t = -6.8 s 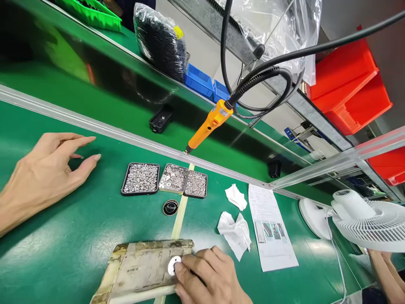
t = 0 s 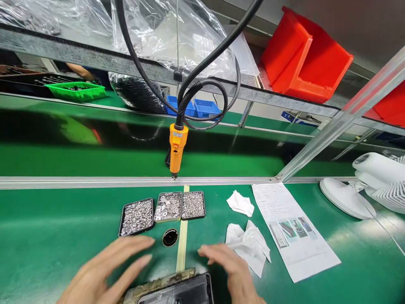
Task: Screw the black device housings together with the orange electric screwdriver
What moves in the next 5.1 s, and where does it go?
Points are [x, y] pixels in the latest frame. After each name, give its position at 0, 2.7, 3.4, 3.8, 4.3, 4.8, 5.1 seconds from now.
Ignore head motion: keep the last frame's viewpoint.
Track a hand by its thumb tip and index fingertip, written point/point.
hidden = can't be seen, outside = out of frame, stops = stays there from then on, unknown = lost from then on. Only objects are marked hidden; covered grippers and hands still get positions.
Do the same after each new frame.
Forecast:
left hand: [142, 266]/[150, 243] [129, 273]/[150, 253] [170, 207]/[169, 207] [156, 205]/[161, 203] [144, 218]/[142, 218] [137, 216]/[135, 223] [141, 228]/[141, 230]
right hand: [225, 275]/[204, 250] [213, 235]/[203, 243] [213, 235]/[202, 244] [213, 234]/[203, 243] [211, 236]/[202, 241] [211, 219]/[202, 224] [166, 167]/[185, 147]

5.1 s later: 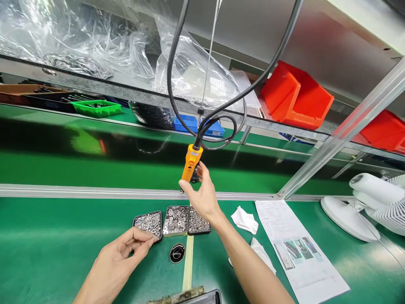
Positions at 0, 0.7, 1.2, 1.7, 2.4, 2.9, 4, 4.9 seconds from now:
orange electric screwdriver: [190, 165] [201, 185] [198, 195] [198, 198] [193, 201] [190, 203] [183, 217] [188, 212]
left hand: [154, 238]/[151, 241] [163, 250]/[163, 243] [164, 257]/[164, 248] [166, 256]/[165, 251] [161, 254]/[166, 256] [162, 259]/[163, 242] [148, 245]/[161, 241] [148, 247]/[161, 244]
right hand: [182, 180]/[197, 162] [188, 178]/[187, 182] [181, 191]/[182, 205] [179, 195]/[181, 209] [169, 205]/[173, 215] [167, 203]/[171, 215] [173, 211]/[173, 218] [180, 202]/[177, 212]

